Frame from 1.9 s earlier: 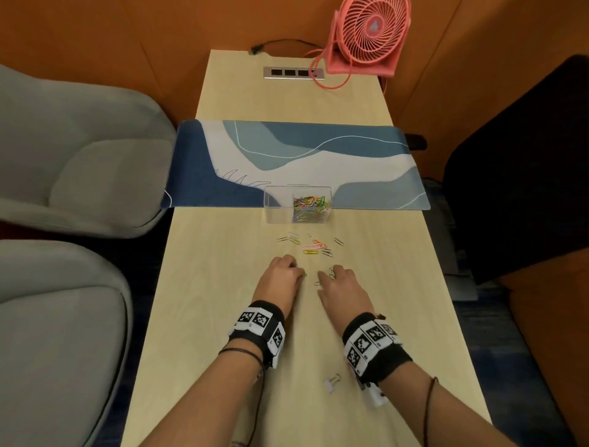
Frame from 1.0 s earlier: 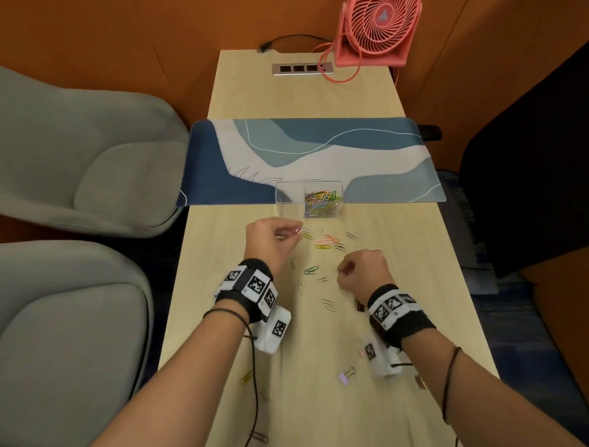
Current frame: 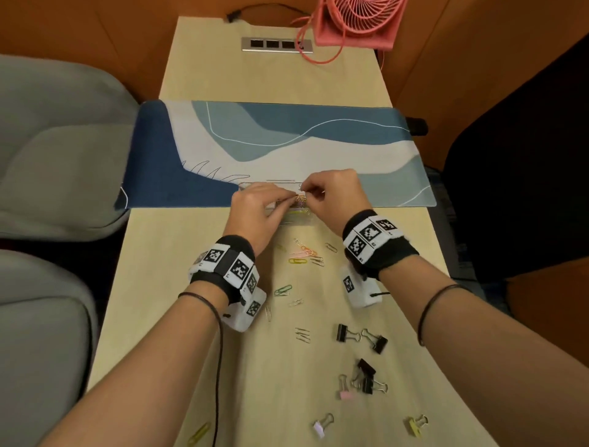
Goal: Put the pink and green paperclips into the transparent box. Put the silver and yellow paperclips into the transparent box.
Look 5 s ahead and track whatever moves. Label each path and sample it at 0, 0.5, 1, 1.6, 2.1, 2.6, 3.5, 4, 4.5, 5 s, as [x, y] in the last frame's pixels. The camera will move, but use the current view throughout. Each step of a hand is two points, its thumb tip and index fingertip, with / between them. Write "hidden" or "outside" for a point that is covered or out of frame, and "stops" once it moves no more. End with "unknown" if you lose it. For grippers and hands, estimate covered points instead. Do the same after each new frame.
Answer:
silver paperclips: hidden hidden hidden [255, 310] [265, 225] [303, 198] hidden hidden hidden hidden
yellow and pink paperclips: [299, 259] [299, 259] [298, 258] [309, 267] [320, 276] [340, 215] [288, 200] hidden hidden hidden
green and silver paperclips: [283, 290] [283, 290] [283, 290] [283, 290] [283, 290] [283, 290] [283, 290] [249, 362] outside outside
left hand: [291, 199]/[294, 197] [274, 242]/[281, 231] [276, 284]/[279, 262] [241, 319]/[254, 312] [262, 230]/[266, 222] [298, 200]/[302, 198] [252, 259]/[268, 255] [243, 343]/[264, 325] outside outside
right hand: [308, 194]/[300, 192] [308, 188]/[310, 194] [318, 262]/[303, 234] [309, 304]/[297, 303] [320, 276]/[322, 267] [342, 219]/[341, 213] [296, 200]/[297, 205] [308, 324]/[287, 296] outside/[269, 412] outside

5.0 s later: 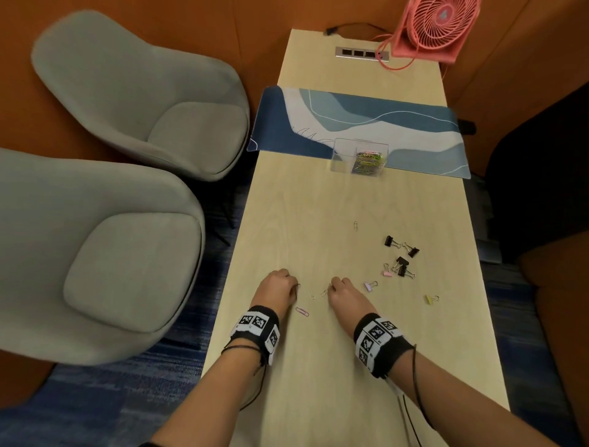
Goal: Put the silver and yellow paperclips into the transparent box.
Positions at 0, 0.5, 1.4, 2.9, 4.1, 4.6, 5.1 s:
green and silver paperclips: [298, 278] [294, 277] [373, 142] hidden hidden hidden hidden
small silver paperclips: hidden hidden [415, 166] [366, 151] hidden hidden hidden
yellow and silver paperclips: hidden hidden hidden [309, 271] [299, 317] [291, 328] [298, 335]
left hand: [291, 294]/[292, 294] [293, 283]/[297, 279] [368, 153]/[370, 142] [331, 175]/[345, 164] [299, 333]/[299, 318] [282, 346]/[299, 319] [293, 355]/[295, 354]
right hand: [345, 298]/[334, 294] [335, 296]/[324, 298] [425, 158]/[424, 153] [375, 151]/[364, 152] [342, 359]/[328, 336] [319, 315]/[309, 291] [321, 321]/[322, 325]

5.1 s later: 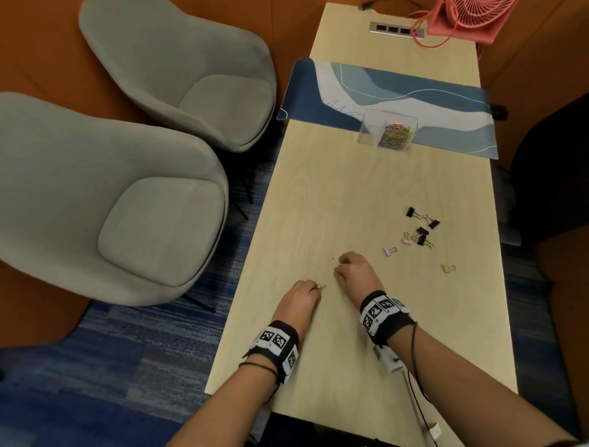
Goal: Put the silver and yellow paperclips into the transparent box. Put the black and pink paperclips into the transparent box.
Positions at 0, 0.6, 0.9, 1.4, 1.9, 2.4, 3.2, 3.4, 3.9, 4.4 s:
yellow and silver paperclips: [319, 287] [326, 278] [327, 274] [335, 269] [402, 113] [410, 121] hidden hidden hidden hidden
silver paperclip: hidden [329, 259] [353, 231] [395, 180] [441, 125] [410, 135] [390, 141] hidden hidden hidden
left hand: [312, 306]/[315, 306] [321, 279]/[321, 285] [320, 277]/[321, 278] [328, 265]/[327, 263] [396, 122]/[397, 117] [406, 124]/[407, 119] [381, 131]/[387, 127] [364, 150]/[369, 147] [319, 282]/[320, 274] [309, 296]/[318, 292]
right hand: [341, 279]/[341, 282] [344, 265]/[335, 266] [344, 255]/[338, 256] [368, 225]/[371, 223] [456, 111]/[465, 100] [429, 119]/[431, 112] [417, 125]/[402, 124] [424, 120]/[409, 117] [357, 268]/[339, 249] [353, 291]/[345, 289]

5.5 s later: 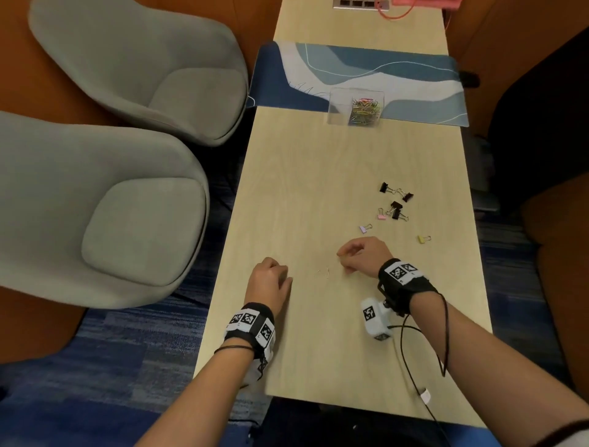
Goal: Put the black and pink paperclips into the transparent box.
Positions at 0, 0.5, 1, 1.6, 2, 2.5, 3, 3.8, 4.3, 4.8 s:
black binder clips: [397, 209] [397, 209] [397, 209] [397, 209] [397, 209] [397, 209] [397, 209] [397, 209] [393, 209] [409, 166]
pink and black binder clips: [381, 216] [381, 216] [381, 216] [381, 216] [381, 216] [381, 216] [381, 216] [375, 209] [372, 204] [356, 165]
yellow paperclip: [339, 255] hidden hidden hidden [414, 103] [388, 90] hidden hidden hidden hidden
silver paperclip: hidden hidden hidden hidden [358, 89] [376, 89] hidden hidden hidden hidden
left hand: [288, 279]/[287, 278] [273, 285]/[279, 286] [320, 277]/[318, 277] [313, 250]/[311, 253] [359, 99]/[358, 104] [370, 98]/[369, 100] [371, 103]/[374, 101] [382, 213]/[383, 207] [374, 206]/[371, 207] [359, 169]/[363, 165]
right hand: [343, 262]/[341, 258] [326, 272]/[328, 278] [346, 266]/[349, 272] [359, 219]/[360, 223] [422, 94]/[420, 97] [389, 87]/[388, 92] [380, 86]/[377, 86] [394, 227]/[391, 208] [398, 209]/[396, 209] [410, 160]/[408, 164]

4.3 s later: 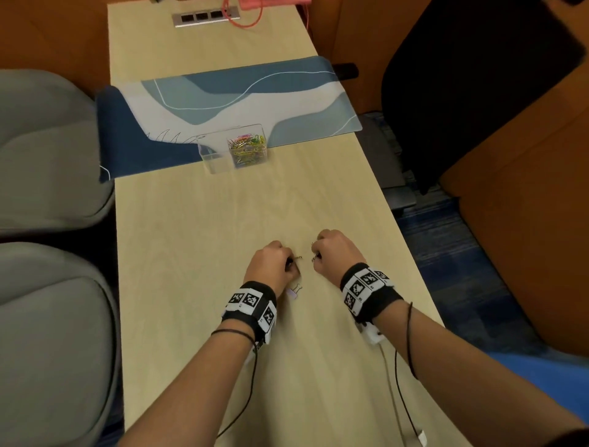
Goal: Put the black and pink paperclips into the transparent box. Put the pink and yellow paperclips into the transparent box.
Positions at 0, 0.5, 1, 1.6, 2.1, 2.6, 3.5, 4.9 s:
lilac binder clip: [294, 292] [294, 292] [294, 292] [294, 292] [294, 292] [294, 292] [304, 287] [205, 133]
yellow binder clip: [359, 278] [359, 278] [359, 278] [359, 278] [359, 278] [359, 278] [362, 278] [230, 121]
black binder clips: [317, 255] [315, 210] [267, 122] [217, 123] [211, 144] [205, 147] [219, 162] [219, 162]
pink and black binder clips: [291, 262] [254, 229] [190, 136] [207, 140] hidden hidden [218, 165] hidden
left hand: [293, 264]/[291, 263] [260, 230]/[263, 223] [193, 138]/[193, 128] [217, 143]/[212, 137] [186, 156]/[177, 138] [205, 176]/[201, 163] [299, 293]/[307, 283] [205, 132]/[203, 130]
right hand: [321, 256]/[319, 254] [312, 204]/[312, 206] [259, 116]/[259, 116] [215, 125]/[216, 121] [211, 144]/[212, 147] [201, 144]/[196, 137] [360, 289]/[360, 272] [232, 120]/[237, 123]

